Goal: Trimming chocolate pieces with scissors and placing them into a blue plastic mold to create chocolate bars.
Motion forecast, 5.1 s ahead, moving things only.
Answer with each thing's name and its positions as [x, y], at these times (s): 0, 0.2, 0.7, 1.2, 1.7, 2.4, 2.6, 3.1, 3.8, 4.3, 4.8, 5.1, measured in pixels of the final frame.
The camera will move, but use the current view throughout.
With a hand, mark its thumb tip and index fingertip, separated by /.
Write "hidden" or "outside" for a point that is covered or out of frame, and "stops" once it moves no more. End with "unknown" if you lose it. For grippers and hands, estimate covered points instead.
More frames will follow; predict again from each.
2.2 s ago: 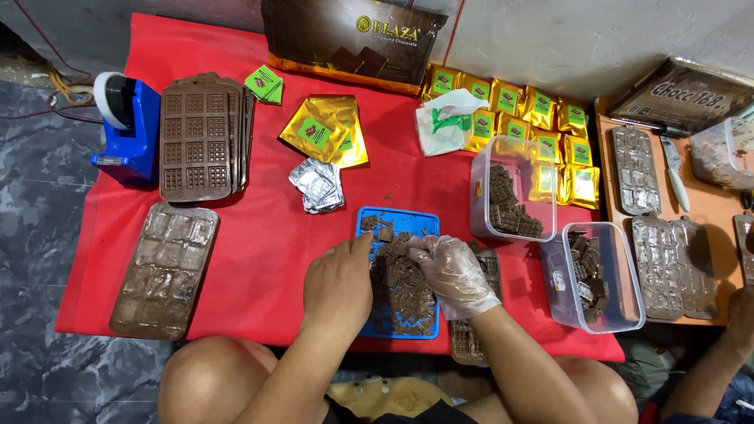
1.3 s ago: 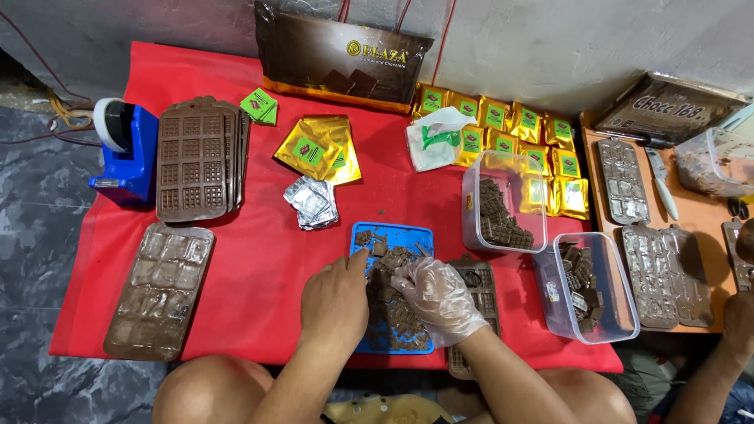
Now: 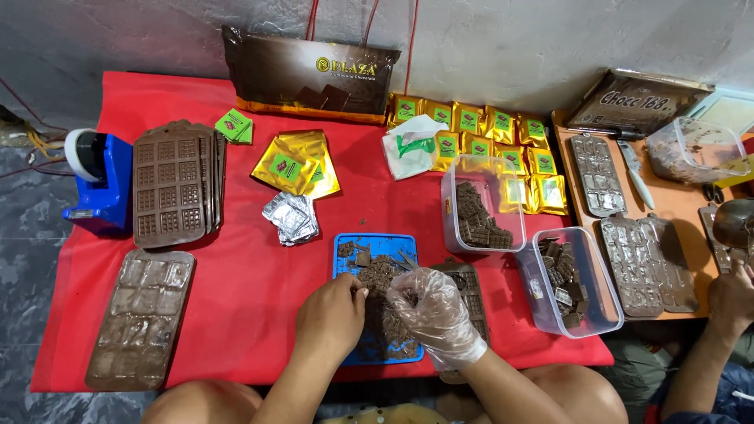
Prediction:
black-handled scissors: [411, 265] [411, 265] [411, 265] [429, 274] [431, 277] [433, 296] [413, 324] [406, 320] [407, 321] [410, 319] [401, 320] [398, 320]
small chocolate piece: hidden hidden [391, 296] [368, 290] [367, 291] [382, 291] [385, 290] [383, 291] [383, 288] [381, 288] stops
left hand: [361, 291]/[356, 293] [364, 292]/[358, 297] [380, 299]/[382, 302] [370, 290]/[368, 289] [369, 290]/[366, 287] [376, 281]/[376, 288] [375, 282]/[375, 291] [379, 284]/[376, 297] [376, 283]/[377, 290] [374, 285]/[372, 258] [374, 283]/[374, 274] [374, 283]/[373, 274]
right hand: [393, 288]/[393, 287] [393, 299]/[396, 284] [395, 298]/[395, 311] [451, 294]/[461, 280] [448, 299]/[465, 291] [432, 323]/[444, 333] [420, 329]/[409, 358] [408, 340]/[403, 363] [413, 332]/[417, 361] [420, 333]/[416, 354] [409, 328]/[413, 353] [408, 350]/[411, 350]

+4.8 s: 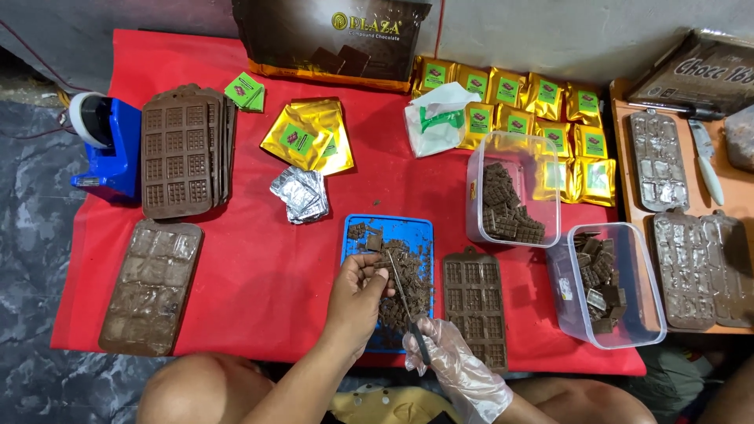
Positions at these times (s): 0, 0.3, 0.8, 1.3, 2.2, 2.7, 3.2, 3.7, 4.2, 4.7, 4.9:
black-handled scissors: [409, 311] [405, 311] [409, 315] [409, 311] [421, 306] [413, 306] [424, 290] stops
small chocolate piece: [386, 272] [385, 271] [381, 269] [381, 269] [383, 267] [382, 265] [383, 266] [401, 279] [535, 183] hidden hidden
left hand: [382, 271]/[383, 260] [382, 271]/[382, 260] [374, 267]/[375, 241] [376, 268]/[374, 250] [376, 267]/[381, 254] [376, 266]/[375, 255] [381, 269]/[383, 254] [399, 284]/[403, 275] [374, 284]/[394, 260] [385, 283]/[395, 258] [392, 269]/[389, 250]
right hand: [417, 319]/[420, 344] [413, 342]/[418, 341] [413, 340]/[428, 349] [423, 345]/[425, 341] [420, 328]/[426, 340] [419, 331]/[431, 343] [432, 311]/[445, 311] [406, 293]/[402, 271] [541, 184]/[538, 179] [457, 278]/[464, 286] [415, 306]/[415, 280]

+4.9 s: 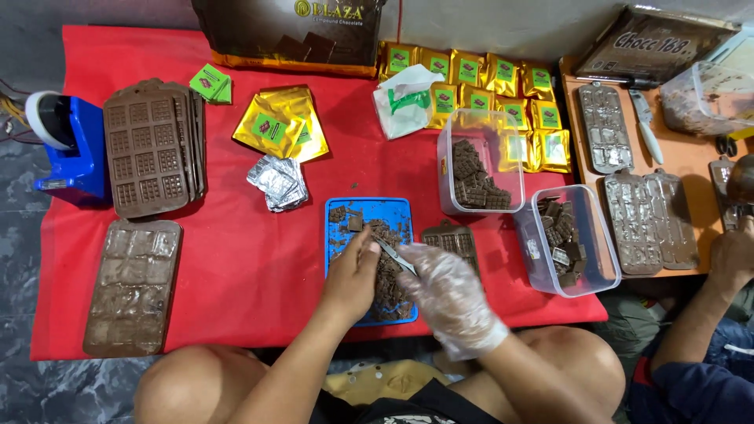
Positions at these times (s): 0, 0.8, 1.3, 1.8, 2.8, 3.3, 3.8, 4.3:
black-handled scissors: [404, 263] [404, 263] [404, 263] [404, 263] [407, 266] [407, 270] [390, 275] [386, 272]
left hand: [374, 244]/[369, 228] [332, 232]/[369, 225] [345, 240]/[354, 221] [382, 267]/[372, 239] [368, 257]/[370, 236] [378, 278]/[362, 253] [390, 275]/[388, 289] [389, 277]/[388, 291]
right hand: [398, 277]/[396, 253] [348, 275]/[345, 243] [426, 247]/[421, 232] [491, 293]/[488, 279] [404, 297]/[422, 258] [414, 281]/[418, 283] [408, 292]/[413, 289] [415, 278]/[397, 269]

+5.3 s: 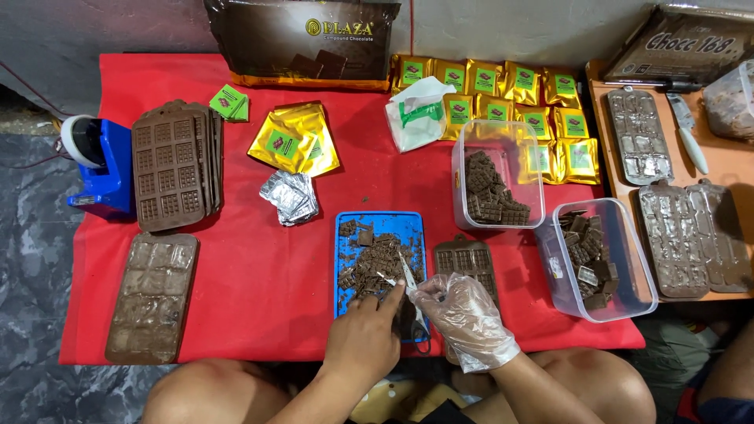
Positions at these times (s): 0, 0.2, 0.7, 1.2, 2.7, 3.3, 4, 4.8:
black-handled scissors: [413, 297] [416, 294] [422, 302] [424, 297] [426, 293] [487, 262] [515, 284] [516, 283]
left hand: [386, 334]/[399, 282] [384, 322]/[392, 273] [381, 306]/[387, 264] [382, 314]/[391, 269] [380, 304]/[374, 258] [403, 318]/[394, 281] [408, 327]/[399, 287] [401, 324]/[390, 284]
right hand: [417, 292]/[417, 301] [422, 293]/[420, 299] [426, 299]/[429, 306] [430, 292]/[433, 297] [431, 293]/[433, 295] [477, 267]/[488, 288] [477, 299]/[503, 297] [470, 338]/[495, 332]

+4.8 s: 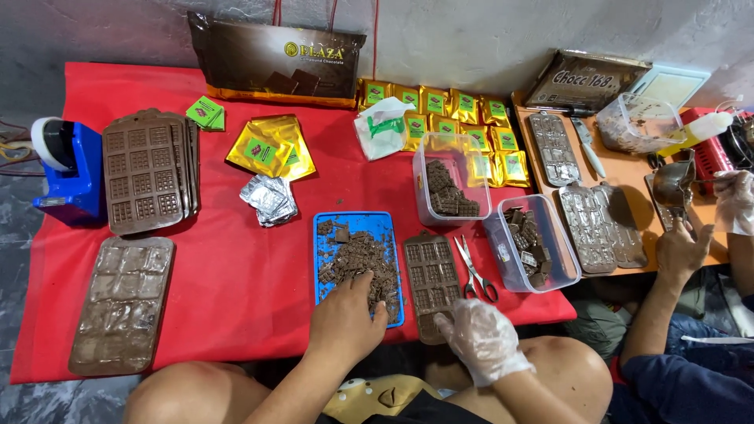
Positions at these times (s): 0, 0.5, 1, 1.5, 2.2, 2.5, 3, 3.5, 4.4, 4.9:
black-handled scissors: [472, 272] [472, 272] [472, 272] [472, 272] [472, 272] [472, 272] [472, 272] [472, 272] [451, 281] [434, 242]
brown silicone chocolate mold: [434, 286] [434, 286] [434, 300] [430, 296] [357, 244] [355, 248] [354, 251] [359, 271] [357, 257] [356, 252]
left hand: [380, 305]/[367, 273] [382, 306]/[372, 278] [421, 327]/[425, 335] [409, 294]/[412, 274] [349, 247]/[340, 213] [350, 250]/[340, 213] [349, 254]/[340, 216] [351, 268]/[333, 232] [343, 281]/[331, 234] [345, 272]/[346, 226]
right hand: [439, 320]/[459, 311] [458, 316]/[453, 327] [455, 351]/[443, 311] [447, 353]/[459, 296] [407, 305]/[407, 289] [409, 298]/[410, 294] [396, 283]/[399, 282] [474, 268]/[479, 265] [459, 299]/[446, 248] [426, 241]/[417, 226]

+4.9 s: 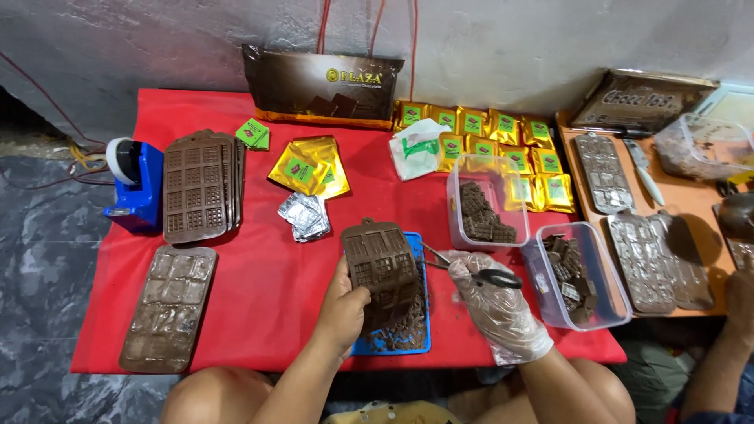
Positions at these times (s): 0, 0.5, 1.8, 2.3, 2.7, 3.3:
black-handled scissors: [462, 270] [492, 270] [439, 264] [439, 254] [432, 264] [422, 274]
brown silicone chocolate mold: [383, 273] [381, 264] [393, 275] [397, 280] [392, 277] [389, 282]
left hand: [370, 293]/[374, 247] [369, 289]/[368, 245] [391, 282]/[399, 269] [391, 288]/[399, 275] [383, 285]/[392, 271] [381, 287]/[387, 272]
right hand: [453, 269]/[445, 252] [467, 262]/[457, 253] [438, 268]/[445, 254] [440, 259]/[448, 247] [438, 267]/[432, 254] [437, 273]/[425, 261]

